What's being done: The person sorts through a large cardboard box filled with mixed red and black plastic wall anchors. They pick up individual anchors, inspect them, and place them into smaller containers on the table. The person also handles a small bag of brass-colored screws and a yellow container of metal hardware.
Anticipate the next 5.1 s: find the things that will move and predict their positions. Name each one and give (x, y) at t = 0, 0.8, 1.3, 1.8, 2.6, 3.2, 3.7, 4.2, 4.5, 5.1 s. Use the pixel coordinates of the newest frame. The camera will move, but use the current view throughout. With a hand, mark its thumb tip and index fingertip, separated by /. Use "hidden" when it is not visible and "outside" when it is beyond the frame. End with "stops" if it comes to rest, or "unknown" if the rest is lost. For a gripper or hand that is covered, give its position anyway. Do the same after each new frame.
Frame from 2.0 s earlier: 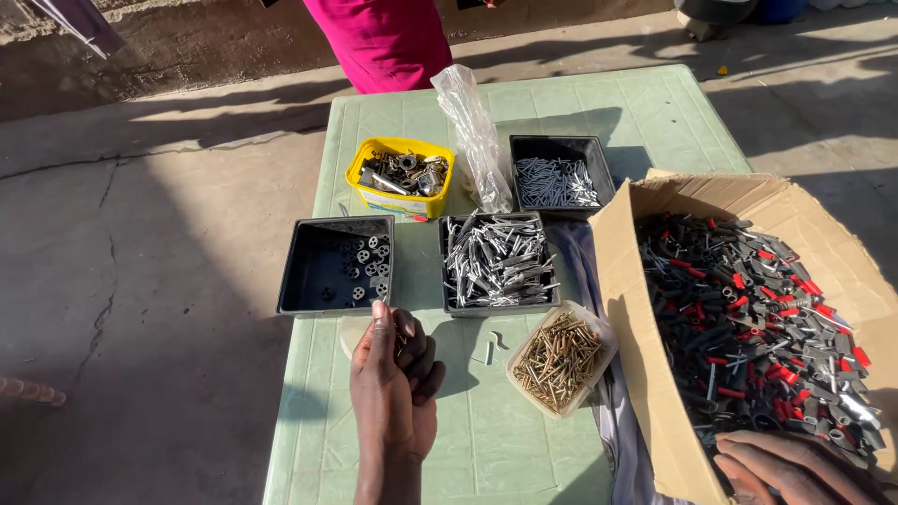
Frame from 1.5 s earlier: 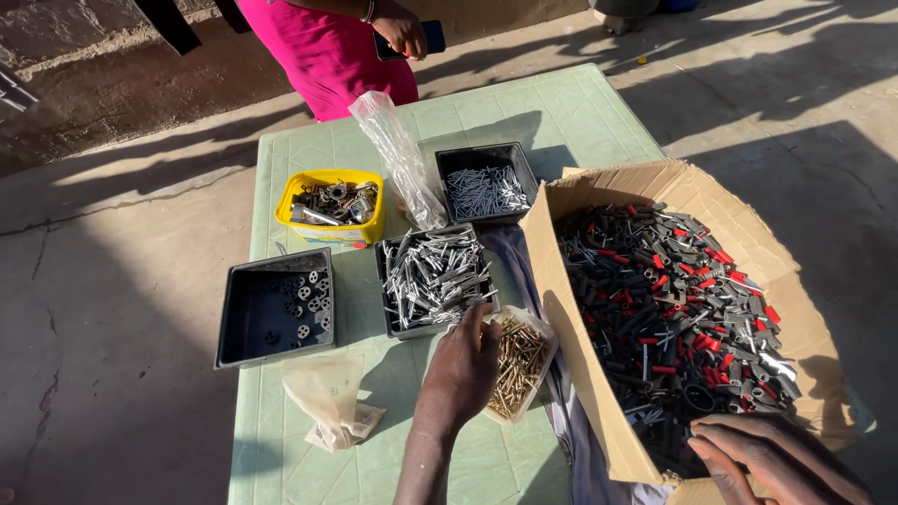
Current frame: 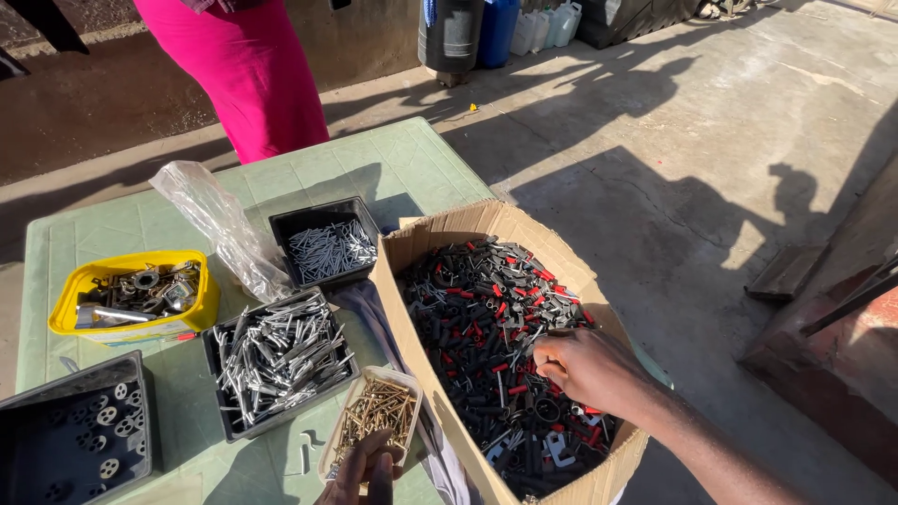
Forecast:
grey wall anchor: hidden hidden hidden hidden hidden hidden (567, 345) (577, 343) (576, 394) (565, 427)
left hand: (386, 456)/(389, 431) (407, 456)/(409, 431) (497, 382)/(528, 376) (537, 409)/(538, 407) (510, 400)/(526, 405) (511, 401)/(527, 410) (510, 400)/(523, 409) (516, 404)/(525, 409) (560, 412)/(549, 392) (570, 439)/(548, 425)
right hand: (545, 364)/(559, 376) (570, 406)/(581, 411) (555, 347)/(535, 342) (555, 401)/(550, 403) (598, 384)/(596, 387) (593, 384)/(583, 387) (583, 356)/(561, 349) (583, 345)/(573, 343) (592, 397)/(575, 388) (579, 427)/(557, 408)

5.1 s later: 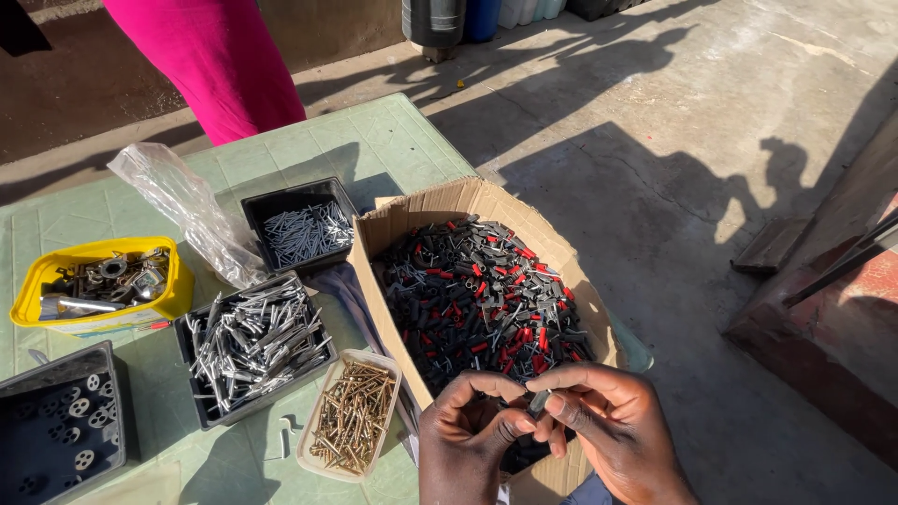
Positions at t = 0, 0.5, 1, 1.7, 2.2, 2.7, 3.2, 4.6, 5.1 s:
grey wall anchor: (537, 401) (538, 401) (495, 448) hidden hidden hidden hidden hidden hidden
silver metal fastener: hidden hidden hidden hidden (530, 313) (539, 323) (538, 269) hidden hidden
left hand: (541, 413)/(520, 400) (531, 396)/(525, 403) (448, 403)/(491, 433) (468, 431)/(475, 434) (494, 434)/(496, 430) (487, 433)/(489, 419) (512, 443)/(506, 437) stops
right hand: (552, 400)/(531, 383) (557, 407)/(540, 387) (490, 466)/(483, 439) (531, 313)/(509, 300) (586, 308)/(573, 319) (574, 322)/(559, 320) (546, 277)/(538, 258) (531, 338)/(542, 330) (527, 306)/(519, 308)

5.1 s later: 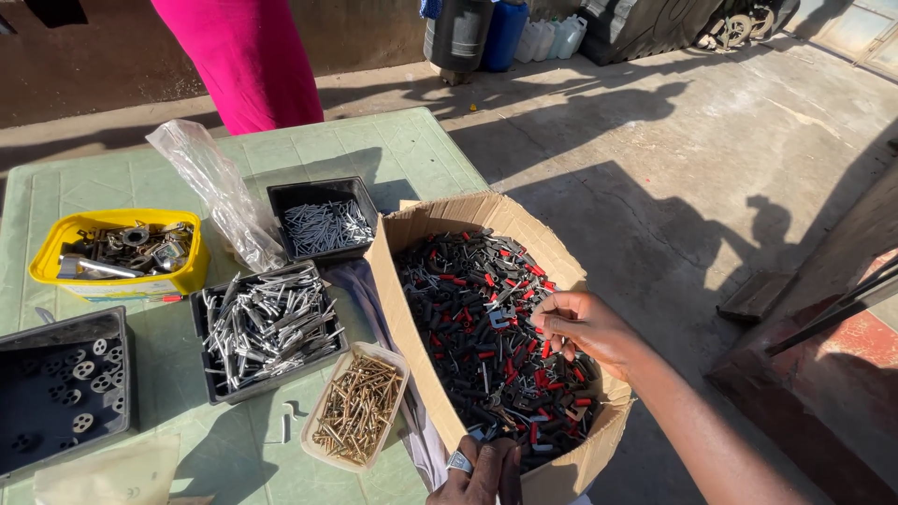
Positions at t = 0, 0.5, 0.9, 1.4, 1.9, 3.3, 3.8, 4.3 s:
red wall anchor: hidden hidden (548, 353) (533, 410) hidden hidden hidden hidden
left hand: (516, 449)/(514, 444) (516, 447)/(515, 444) (511, 420)/(507, 390) (536, 408)/(534, 410) (507, 430)/(514, 417) (130, 474)/(192, 503) (135, 360)/(173, 371) (288, 374)/(360, 376)
right hand: (541, 320)/(531, 322) (545, 353)/(547, 352) (571, 359)/(577, 369) (548, 410)/(543, 420) (516, 426)/(522, 439) (524, 417)/(503, 414) unknown

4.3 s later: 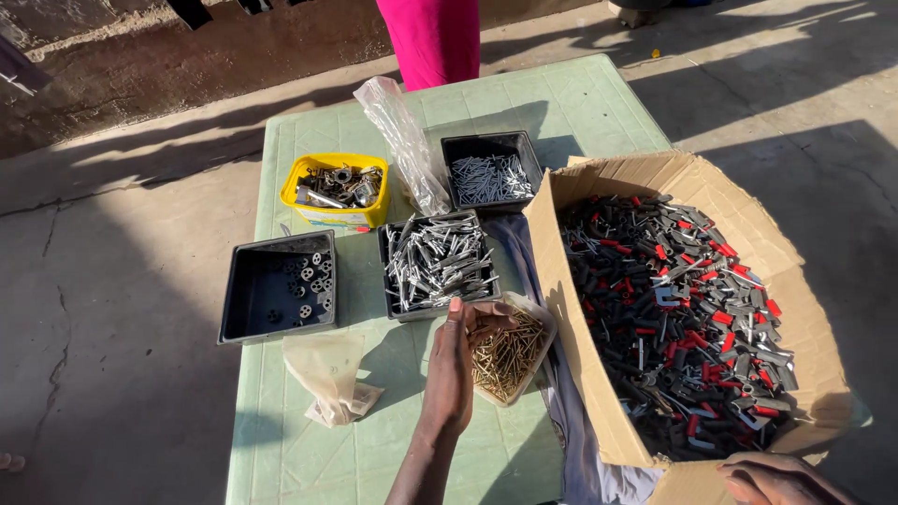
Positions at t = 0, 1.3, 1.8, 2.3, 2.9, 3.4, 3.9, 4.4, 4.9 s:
small flat metal bracket: hidden hidden (671, 369) (743, 358) (740, 395) (753, 366) (768, 384) (782, 401) (782, 401)
left hand: (453, 301)/(511, 317) (596, 462)/(599, 428) (631, 403)/(639, 380) (689, 375)/(731, 344) (705, 376)/(705, 360) (720, 361)/(692, 321) (653, 355)/(664, 352) (646, 359)/(660, 356) (646, 352)/(659, 349)
right hand: outside/(733, 460) (689, 409)/(681, 398) (706, 368)/(708, 376) (786, 336)/(769, 351) (728, 368)/(715, 388) (782, 343)/(769, 347) (760, 351)/(706, 323) (750, 316)/(723, 313) (674, 300)/(686, 315)

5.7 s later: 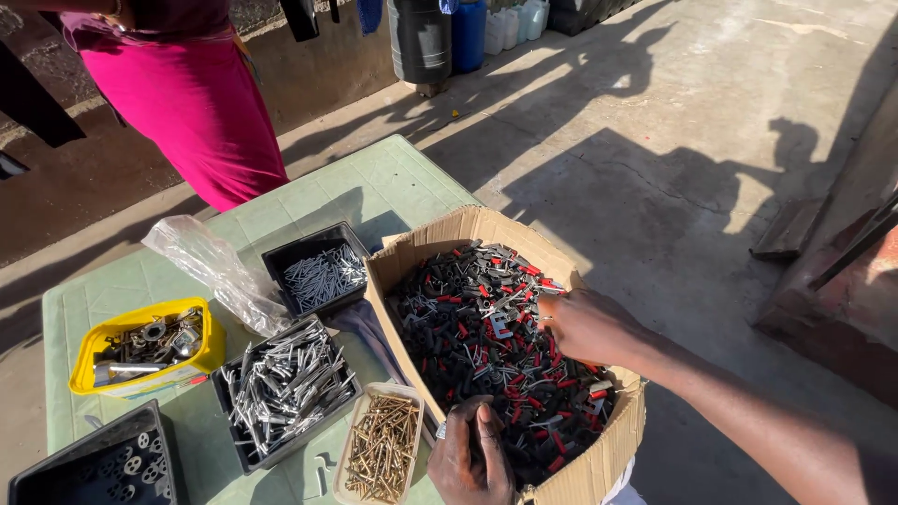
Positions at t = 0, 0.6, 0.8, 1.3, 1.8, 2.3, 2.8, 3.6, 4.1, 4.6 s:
brass screw: hidden hidden hidden hidden hidden hidden hidden hidden (513, 404) (493, 400)
left hand: (481, 413)/(493, 400) (484, 411)/(494, 401) (487, 413)/(497, 404) (484, 413)/(493, 404) (484, 413)/(495, 404) (486, 415)/(496, 402) (494, 416)/(502, 404) (492, 394)/(495, 374) (509, 395)/(503, 394) (470, 391)/(473, 394)
right hand: (570, 328)/(562, 329) (556, 332)/(530, 347) (575, 334)/(533, 348) (564, 338)/(551, 350) (528, 338)/(533, 345) (536, 334)/(527, 336) (563, 353)/(549, 360) (549, 370)/(560, 370) (523, 406)/(532, 423) (525, 398)/(523, 407)

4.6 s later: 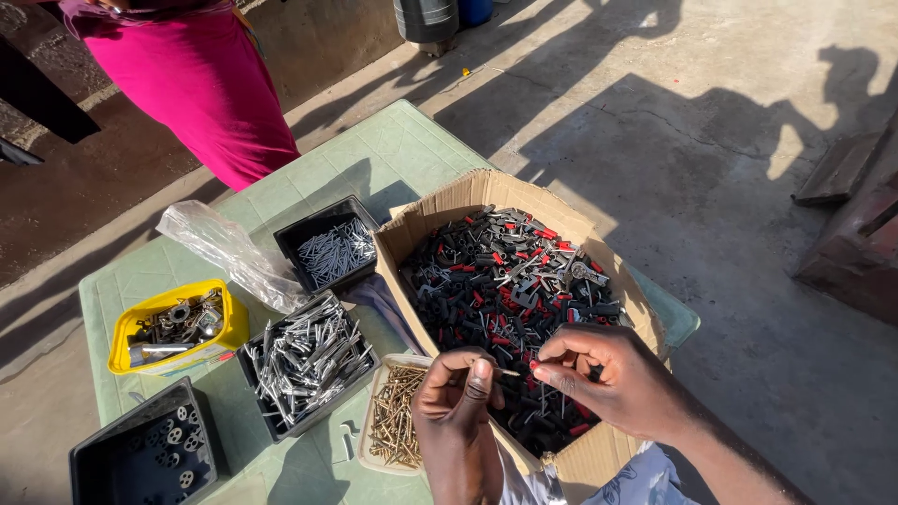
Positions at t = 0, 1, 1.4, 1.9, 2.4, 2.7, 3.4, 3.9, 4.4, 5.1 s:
brass screw: (505, 372) (440, 366) (469, 370) (436, 388) hidden hidden hidden hidden hidden hidden
left hand: (481, 363)/(484, 366) (439, 374)/(449, 362) (457, 362)/(478, 360) (443, 379)/(465, 394) (440, 385)/(457, 405) (440, 385)/(459, 406) (464, 367)/(487, 390) (488, 375)/(514, 402) (484, 374)/(504, 404) (483, 377)/(505, 402)
right hand: (540, 367)/(538, 376) (521, 314)/(533, 326) (518, 325)/(528, 335) (525, 371)/(522, 362) (559, 351)/(556, 359) (520, 352)/(528, 351) (597, 310)/(588, 321) (573, 351)/(578, 353) (563, 347)/(562, 347) (620, 346)/(609, 348)

